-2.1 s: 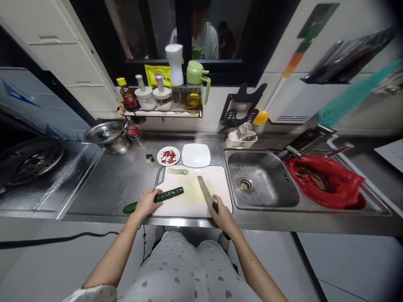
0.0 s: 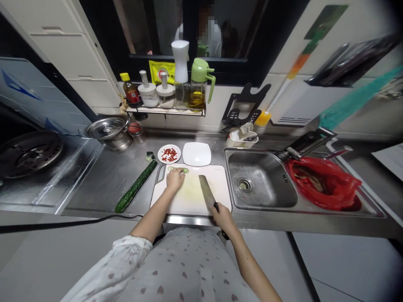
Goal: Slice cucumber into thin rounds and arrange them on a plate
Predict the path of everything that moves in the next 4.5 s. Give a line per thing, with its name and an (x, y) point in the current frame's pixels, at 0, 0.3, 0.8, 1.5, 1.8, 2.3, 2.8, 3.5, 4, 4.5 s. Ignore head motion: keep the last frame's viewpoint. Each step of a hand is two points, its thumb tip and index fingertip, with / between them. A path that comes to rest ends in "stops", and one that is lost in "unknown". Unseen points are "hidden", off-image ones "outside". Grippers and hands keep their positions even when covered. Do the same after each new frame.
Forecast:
kitchen knife with black handle: (210, 198) (210, 198) (209, 197) (193, 199) (191, 198) (189, 195) (188, 195) (190, 198) (189, 196) (190, 194)
right hand: (212, 205)/(212, 210) (212, 206)/(212, 210) (213, 206)/(213, 210) (197, 207)/(199, 208) (197, 207)/(198, 208) (194, 203)/(195, 204) (193, 202)/(194, 203) (195, 206)/(195, 206) (193, 202)/(194, 202) (198, 199)/(196, 198)

